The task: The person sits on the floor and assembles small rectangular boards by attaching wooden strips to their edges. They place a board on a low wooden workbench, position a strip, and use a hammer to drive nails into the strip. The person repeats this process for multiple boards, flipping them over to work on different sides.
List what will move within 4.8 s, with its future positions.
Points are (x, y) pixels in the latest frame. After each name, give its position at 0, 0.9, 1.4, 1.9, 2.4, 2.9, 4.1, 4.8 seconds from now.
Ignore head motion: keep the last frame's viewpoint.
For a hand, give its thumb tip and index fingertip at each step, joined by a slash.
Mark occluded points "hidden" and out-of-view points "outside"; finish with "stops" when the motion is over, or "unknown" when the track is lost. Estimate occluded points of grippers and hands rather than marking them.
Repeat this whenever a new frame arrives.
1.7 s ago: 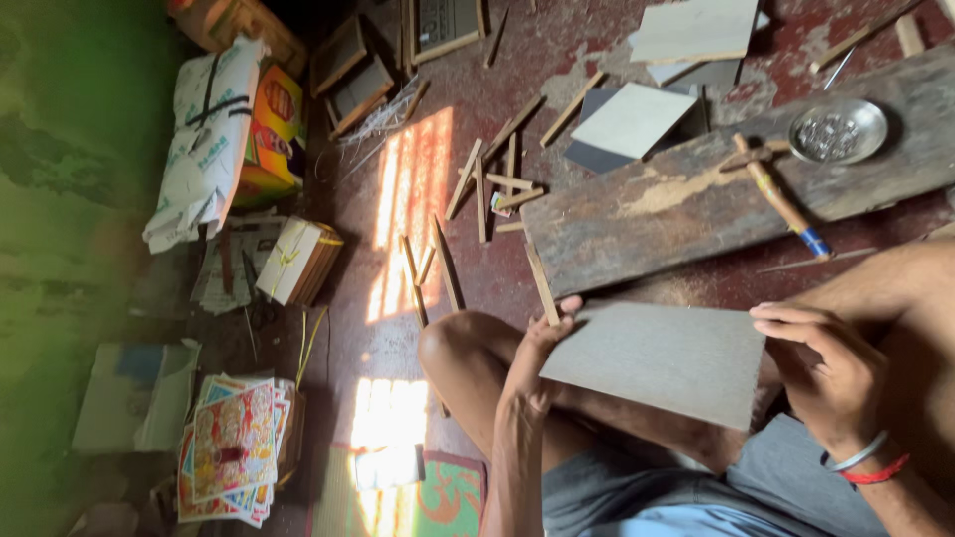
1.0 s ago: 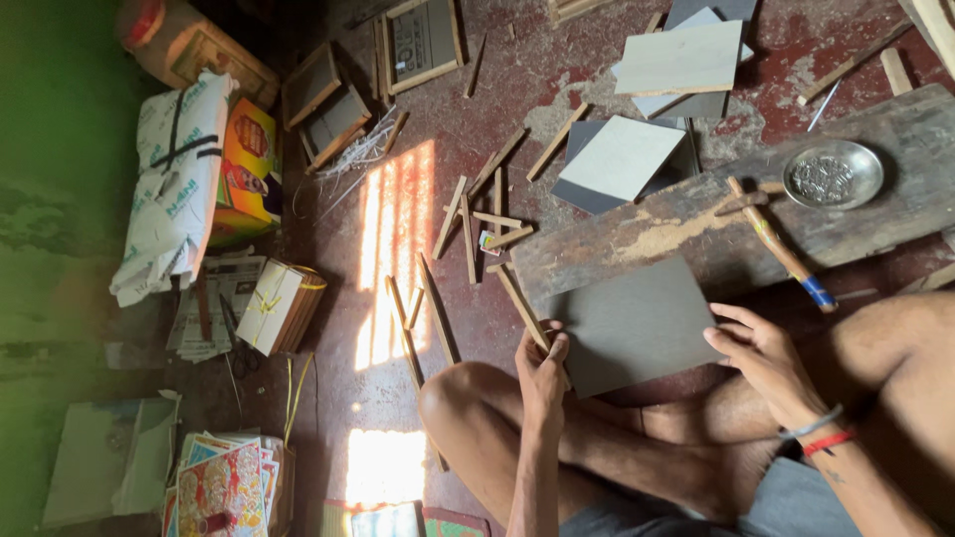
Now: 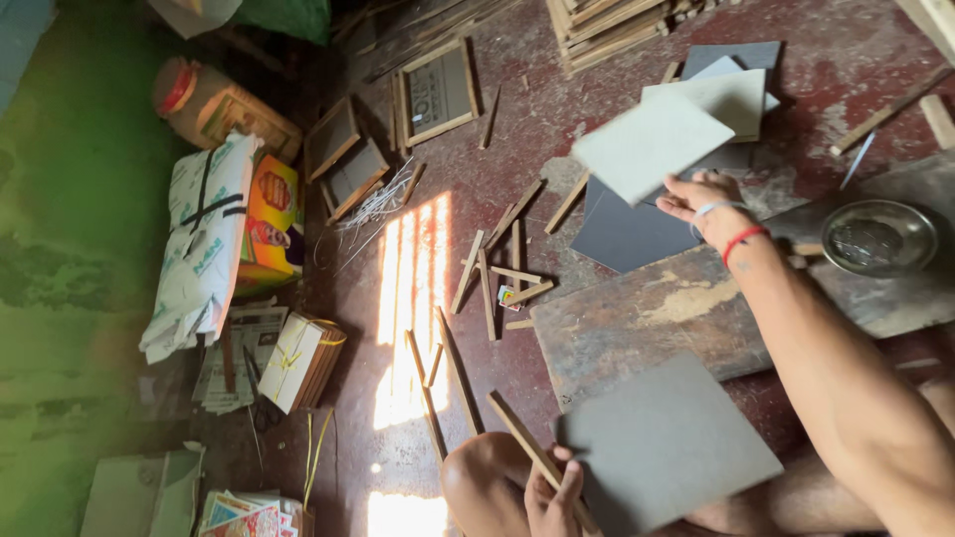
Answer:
grey wood-grain board: (667, 443) (717, 276) (671, 334) (641, 369) (405, 343) (425, 339) (638, 291) (638, 276)
long wooden strip: (540, 458) (625, 333) (626, 337) (642, 334) (659, 330) stops
short wooden strip: (528, 294) (528, 294) (528, 294) (528, 294) (511, 281) hidden hidden hidden
left hand: (575, 467)/(564, 455) (608, 371)/(609, 354) (632, 369)/(643, 352) (567, 409)/(581, 410) (390, 415)/(390, 410) (401, 410)/(397, 405) (571, 324)/(580, 327) (575, 306)/(570, 300)
right hand: (665, 184)/(678, 181) (758, 309)/(773, 297) (690, 395)/(677, 371) (706, 365)/(711, 332) (520, 296)/(513, 282) (534, 293)/(531, 283) (725, 288)/(717, 290) (722, 280)/(720, 272)

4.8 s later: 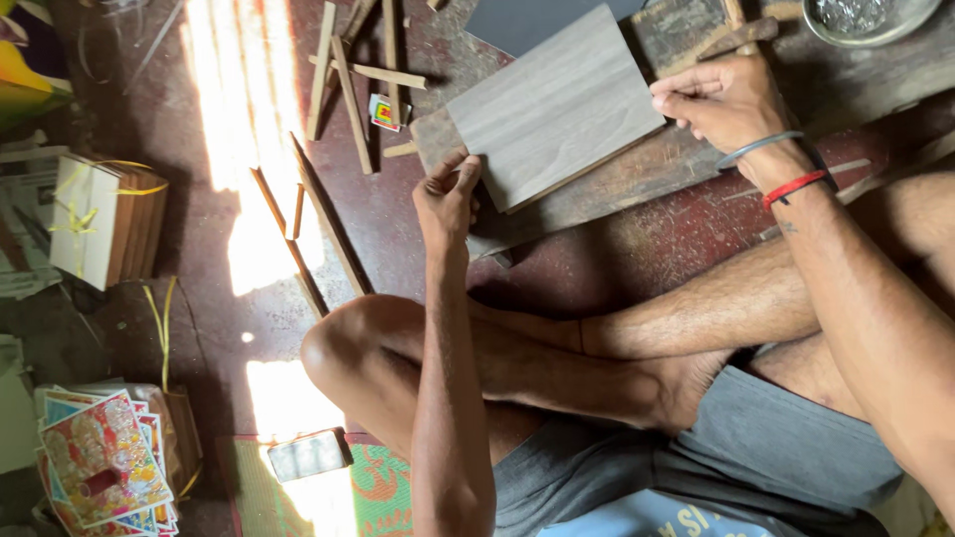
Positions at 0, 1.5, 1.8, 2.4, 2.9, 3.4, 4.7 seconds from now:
left hand: (475, 160)/(469, 151) (455, 160)/(450, 146) (451, 165)/(451, 153) (440, 177)/(441, 165) (418, 206)/(420, 194) (428, 202)/(430, 190) (432, 198)/(434, 189)
right hand: (660, 102)/(659, 90) outside outside outside outside outside/(884, 11) outside

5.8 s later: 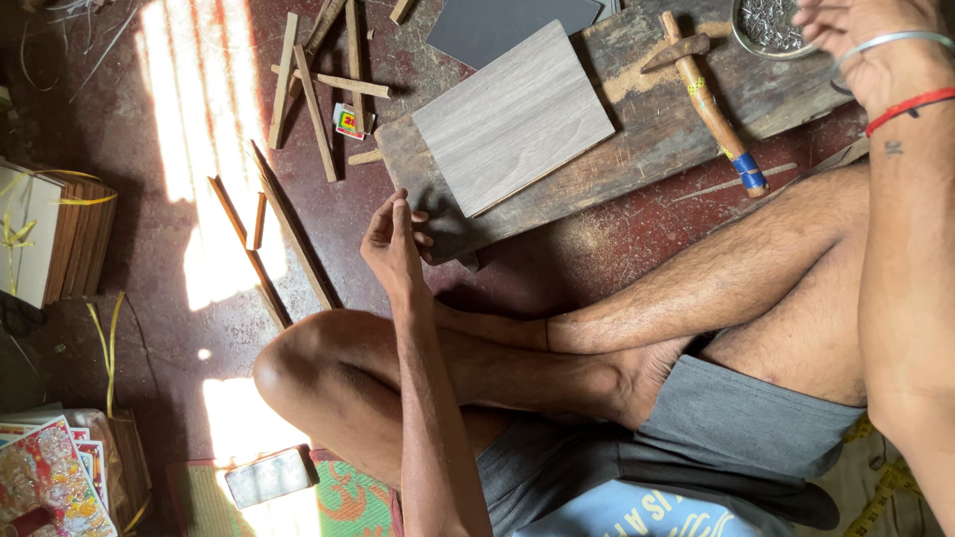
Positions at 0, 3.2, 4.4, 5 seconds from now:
left hand: (400, 201)/(403, 192) (576, 263)/(577, 252) (625, 321)/(634, 287) (528, 263)/(516, 259)

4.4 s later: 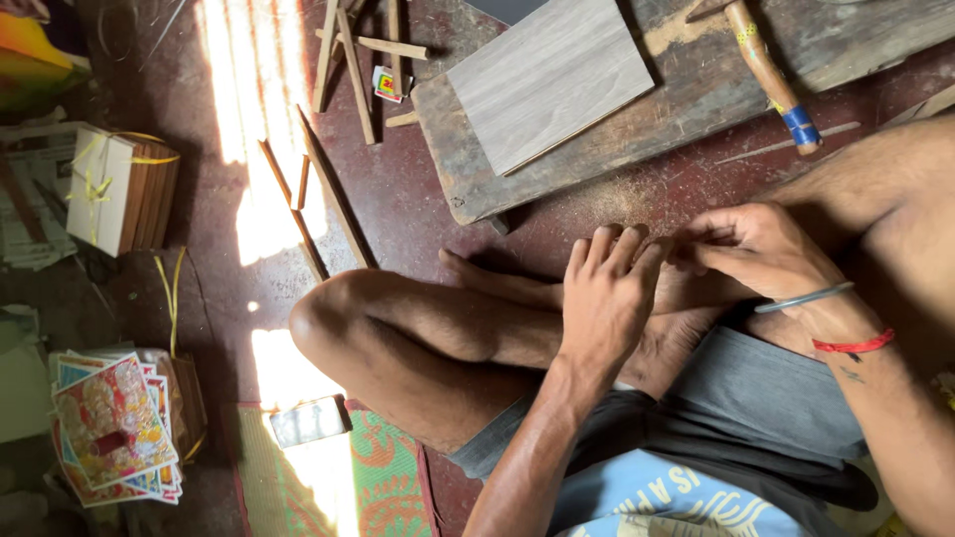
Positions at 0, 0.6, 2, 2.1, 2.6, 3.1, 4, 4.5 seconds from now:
small metal nail: hidden hidden hidden hidden (641, 202) (655, 200) (655, 90) (657, 96)
left hand: (651, 269)/(663, 235) (558, 209)/(547, 205) (470, 165)/(471, 164) (474, 167)/(474, 167) (633, 211)/(632, 192) (646, 214)/(646, 192) (654, 106)/(643, 100) (660, 102)/(647, 98)
right hand: (691, 253)/(675, 249) (678, 151)/(672, 142) (647, 71)/(650, 57) (653, 67)/(653, 56) (652, 206)/(645, 202) (663, 207)/(660, 205) (760, 108)/(758, 92) (785, 100)/(783, 84)

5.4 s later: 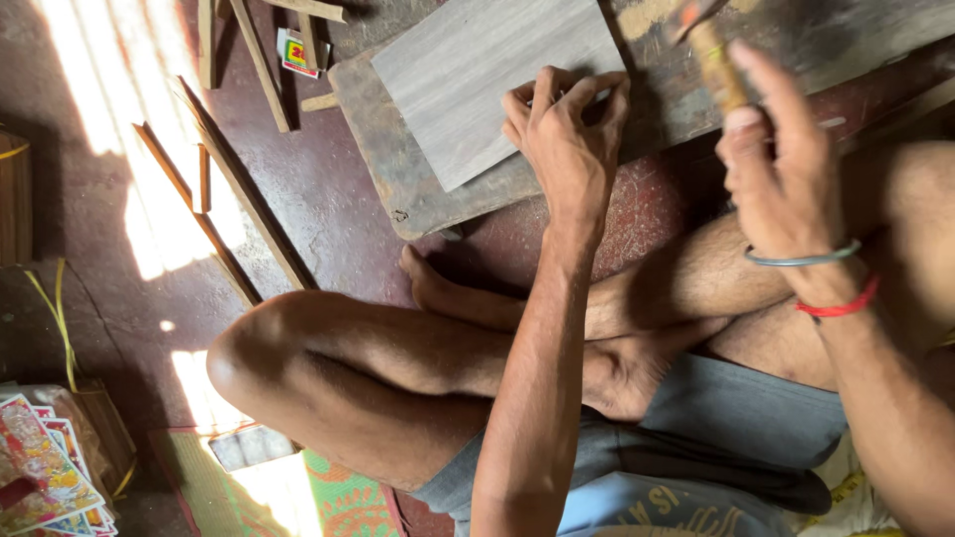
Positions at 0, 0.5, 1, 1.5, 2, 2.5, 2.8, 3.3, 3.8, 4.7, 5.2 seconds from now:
hammer with blue-taped wooden handle: (736, 107) (690, 131) (692, 120) (712, 108) (703, 112) (690, 119) (688, 116) (685, 113) (693, 112) (753, 123) (715, 85)
left hand: (623, 92)/(610, 80) (624, 93)/(609, 81) (626, 95)/(612, 80) (622, 94)/(611, 81) (624, 93)/(612, 82) (622, 96)/(607, 83) (622, 93)/(607, 79) (623, 94)/(609, 79) (622, 92)/(609, 82) (609, 96)/(600, 83) (586, 133)/(588, 95)
right hand: (737, 117)/(749, 53) (699, 133)/(696, 77) (709, 123)/(703, 76) (716, 115)/(711, 65) (709, 117)/(704, 70) (712, 120)/(707, 72) (709, 120)/(704, 72) (711, 115)/(706, 67) (708, 118)/(699, 67) (769, 125)/(766, 60) (744, 70)/outside

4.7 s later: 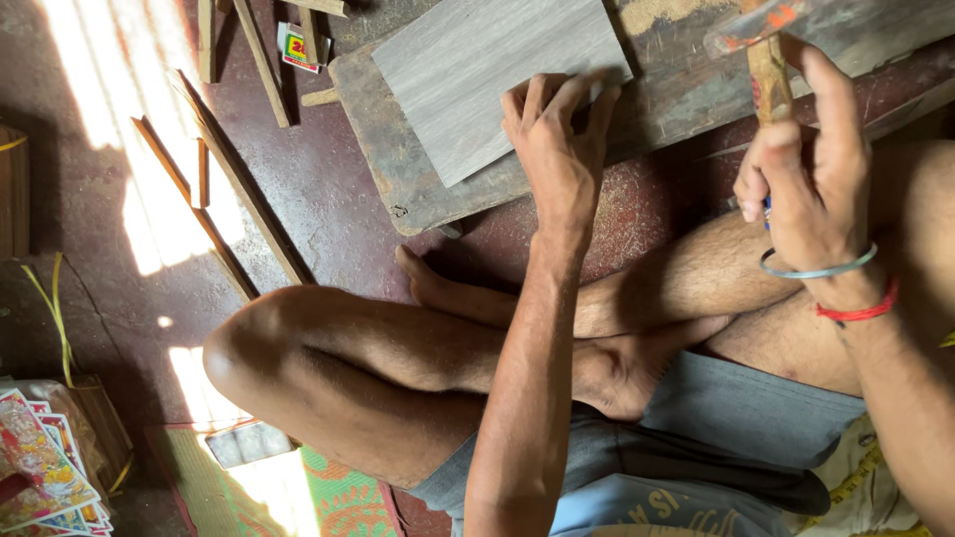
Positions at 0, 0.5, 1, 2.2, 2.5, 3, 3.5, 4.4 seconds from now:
hammer with blue-taped wooden handle: (774, 107) (747, 44) (682, 93) (721, 64) (690, 76) (698, 83) (687, 60) (665, 87)
left hand: (610, 91)/(601, 77) (587, 128)/(590, 89) (590, 141)/(585, 93) (587, 143)/(586, 97) stops
right hand: (773, 120)/(770, 55) (750, 64)/outside (673, 90)/outside (680, 76)/(702, 25) (675, 85)/(683, 24) (682, 89)/(690, 38) (687, 80)/(699, 18) (688, 88)/(696, 10)

